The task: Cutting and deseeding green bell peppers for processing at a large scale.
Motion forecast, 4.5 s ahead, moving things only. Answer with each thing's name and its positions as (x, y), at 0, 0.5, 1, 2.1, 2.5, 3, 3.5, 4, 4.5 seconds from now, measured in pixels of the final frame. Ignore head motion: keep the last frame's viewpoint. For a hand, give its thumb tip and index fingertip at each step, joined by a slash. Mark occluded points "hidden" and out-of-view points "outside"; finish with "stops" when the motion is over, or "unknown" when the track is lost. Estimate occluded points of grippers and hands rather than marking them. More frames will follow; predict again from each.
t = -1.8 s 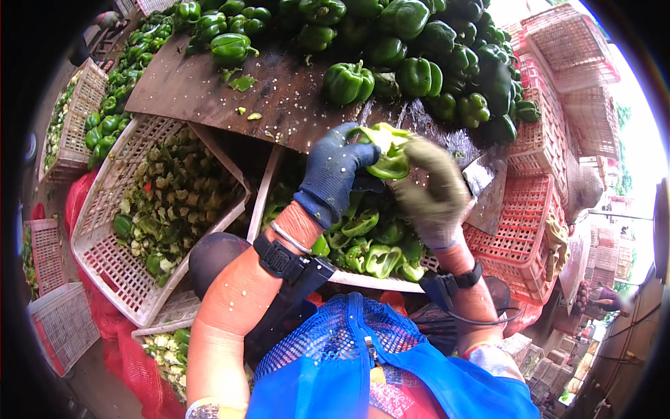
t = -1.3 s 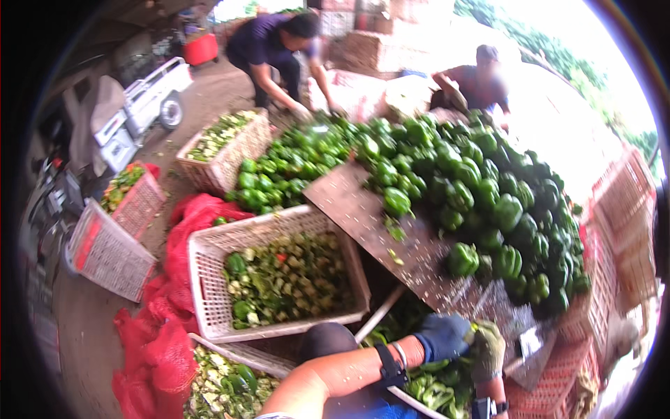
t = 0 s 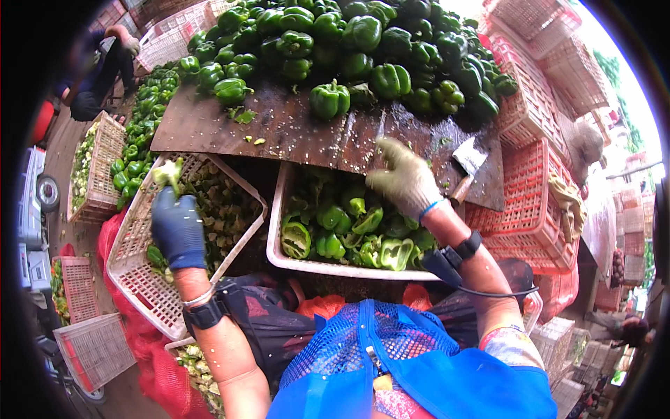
cleaver with wooden handle: (468, 163) (468, 163) (468, 163) (467, 175) (443, 155) (336, 90) (399, 112) (358, 43) (376, 86)
pale pepper core: (167, 173) (192, 191) (213, 198) hidden hidden hidden hidden hidden hidden
dark green pepper half: (361, 95) (353, 99) (391, 99) (363, 134) (350, 244) stops
ribbed green bell pepper: (330, 100) (330, 100) (330, 100) (330, 100) (326, 101) (329, 102) (322, 112) stops
green bell pepper with long stem: (231, 91) (231, 91) (231, 91) (231, 91) (231, 91) (231, 91) (258, 92) (268, 100) (280, 110)
left hand: (186, 196)/(178, 195) (196, 193)/(195, 207) (196, 200)/(197, 207) (356, 134)/(359, 116) (314, 100)/(307, 92) (321, 98)/(319, 92) (269, 95)/(253, 84) (296, 36)/(284, 38) (342, 88)/(329, 94)
right hand: (373, 173)/(379, 142) (362, 98)/(358, 95) (323, 123)/(318, 100) (472, 198)/(470, 189) (449, 185)/(444, 170) (356, 122)/(356, 123) (411, 144)/(406, 133) (358, 77)/(361, 75) (380, 114)/(378, 101)

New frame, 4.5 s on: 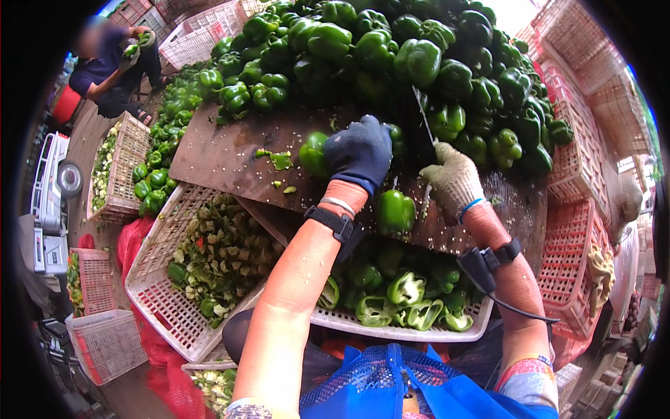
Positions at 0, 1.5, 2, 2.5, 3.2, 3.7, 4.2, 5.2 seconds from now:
cleaver with wooden handle: (424, 128) (473, 221) (468, 198) (472, 215) (419, 210) (499, 198) (502, 172) (509, 170)
squat green bell pepper: (392, 140) (315, 122) stops
small green bell pepper: hidden hidden hidden (392, 270) (419, 235) (473, 170) stops
light green lobed bell pepper: hidden hidden hidden hidden hidden (454, 115) (457, 114) (476, 126)
left hand: (384, 127)/(369, 132) (386, 230)/(379, 228) (372, 250)/(375, 242) (372, 269)/(383, 243) (392, 229)/(389, 201) (466, 131)/(443, 112) (432, 118)/(420, 104) (478, 137)/(445, 92)
right hand: (426, 166)/(425, 148) (472, 255)/(469, 242) (464, 228)/(463, 221) (475, 239)/(471, 219) (425, 259)/(416, 228) (487, 241)/(493, 209) (490, 217)/(493, 186) (504, 203)/(501, 181)

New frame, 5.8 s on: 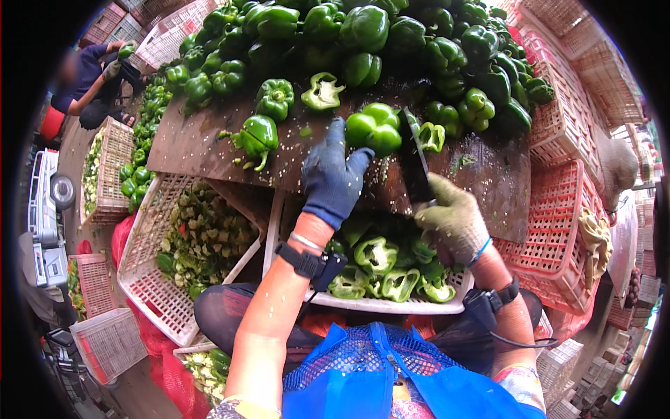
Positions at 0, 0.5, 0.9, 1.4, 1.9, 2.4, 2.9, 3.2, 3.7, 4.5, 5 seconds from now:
cleaver with wooden handle: (415, 157) (393, 133) (473, 116) (378, 32) (392, 79) (403, 129) outside (336, 14) (327, 9) (351, 42) (302, 19)
light green lobed bell pepper: (374, 129) (377, 150) (386, 134) (386, 134) (386, 134) hidden hidden hidden hidden hidden hidden
oval green bell pepper: (361, 69) (361, 69) (361, 69) (353, 75) (357, 108) (361, 149) stops
large glossy green bell pepper: (364, 27) (364, 27) (364, 27) (364, 27) (369, 82) (374, 100) stops
left hand: (366, 157)/(333, 120) (374, 171)/(350, 130) (371, 102)/(358, 81) (335, 64)/(319, 53) (373, 93)/(364, 74) (323, 129)/(312, 112) (319, 169)/(309, 151) (329, 165)/(318, 144) (335, 172)/(326, 153) (329, 179)/(319, 159) (313, 175)/(306, 156)
right hand: (423, 217)/(413, 181) (408, 185)/(403, 177) (465, 169)/(465, 131) (388, 62)/(388, 62) (398, 134)/(393, 128) (406, 169)/(405, 162) (385, 38)/(381, 27) (363, 56)/(359, 52) (373, 49)/(361, 34) (373, 66)/(371, 66) (322, 54)/(325, 56)

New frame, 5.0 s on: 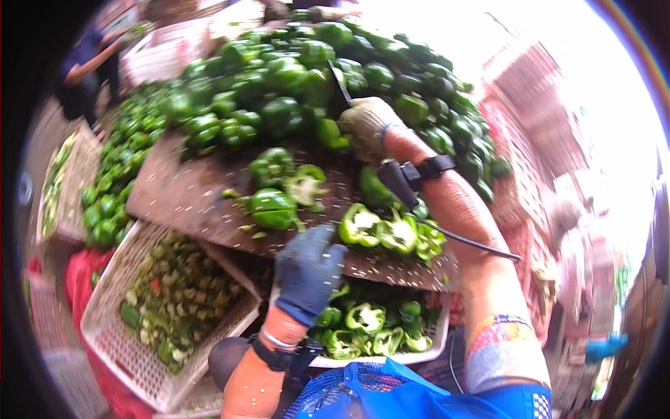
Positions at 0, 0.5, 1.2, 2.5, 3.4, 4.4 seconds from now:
cleaver with wooden handle: (340, 84) (370, 182) (456, 146) (397, 193) (469, 204) (471, 149)
left hand: (339, 248)/(332, 229) (333, 222)/(301, 187) (335, 219)/(332, 184) (305, 204)/(310, 183) (303, 207)/(307, 190) (313, 207)/(313, 190)
right hand: (350, 126)/(351, 128) (383, 225)/(374, 213) (450, 177)/(450, 177) (413, 224)/(409, 225) (469, 230)/(469, 229) (468, 158)/(468, 159)

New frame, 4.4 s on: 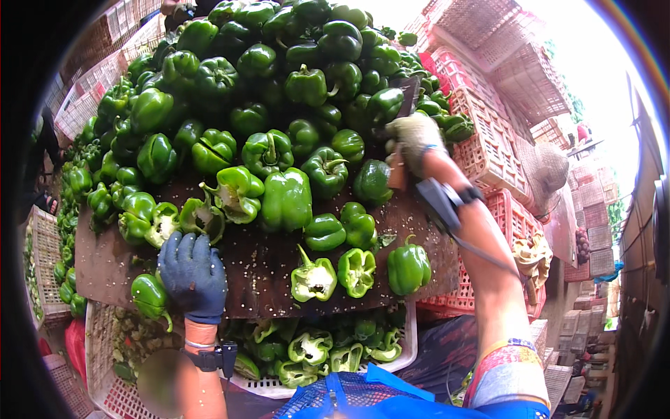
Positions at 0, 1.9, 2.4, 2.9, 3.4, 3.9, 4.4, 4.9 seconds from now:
cleaver with wooden handle: (404, 113) (425, 232) stops
round green bell pepper: (408, 268) (325, 367) (384, 347) (327, 359) (378, 323) (300, 321) hidden hidden
curved green pepper piece: hidden hidden hidden hidden hidden hidden (301, 352) (322, 363)
pale pepper core: hidden hidden hidden hidden (282, 305) (167, 337) hidden hidden
left hand: (213, 248)/(206, 231) (311, 410)/(303, 374) (278, 359)/(262, 327) (323, 368)/(318, 355) (288, 317)/(287, 306) (180, 345)/(159, 331) (295, 354)/(284, 329) (321, 362)/(312, 346)
right hand: (404, 125)/(404, 126) (337, 416)/(307, 375) (398, 395)/(363, 348) (334, 374)/(315, 367) (373, 359)/(378, 314) (316, 347)/(314, 316) (323, 368)/(306, 327) (315, 352)/(311, 323)

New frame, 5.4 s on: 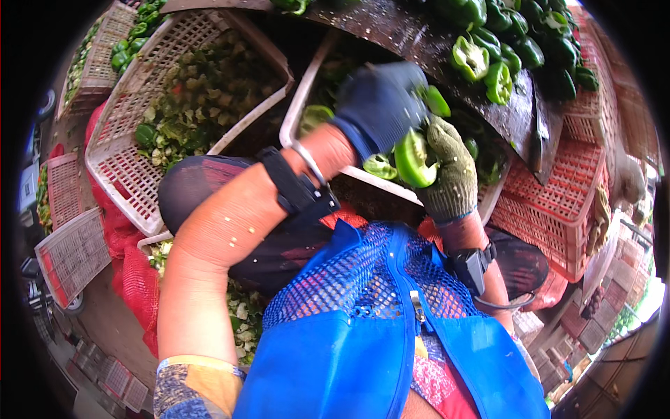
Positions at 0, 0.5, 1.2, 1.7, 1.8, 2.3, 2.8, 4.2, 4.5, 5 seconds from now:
hollow green pepper half: (499, 83) (499, 83) (499, 83) (499, 83) (499, 83) (495, 78) (446, 146) hidden hidden hidden
green pepper half with stem and seeds: (470, 58) (470, 58) (470, 58) (470, 58) (470, 58) (470, 58) (470, 58) (440, 106) (438, 143) (438, 143)
curved green pepper piece: (415, 158) (419, 162) (412, 126) hidden hidden hidden hidden hidden hidden hidden
pale pepper core: hidden hidden hidden hidden hidden hidden hidden (423, 44) outside hidden
green pepper half with white core: outside outside outside outside outside outside outside outside outside (361, 5)
left hand: (415, 103)/(420, 93) (428, 110)/(434, 103) (389, 157)/(409, 117) (405, 84)/(398, 78) (404, 84)/(398, 78) (411, 127)/(413, 96) (424, 59)/(409, 48) (435, 53)/(419, 39) (203, 9)/outside outside
right hand: (426, 137)/(417, 123) (426, 134)/(421, 114) (442, 149)/(471, 136) (450, 136)/(460, 121) (448, 134)/(456, 121) (471, 93)/(489, 88) (484, 74)/(498, 70) (459, 114)/(448, 99) (452, 72)/(468, 48) (367, 23)/outside

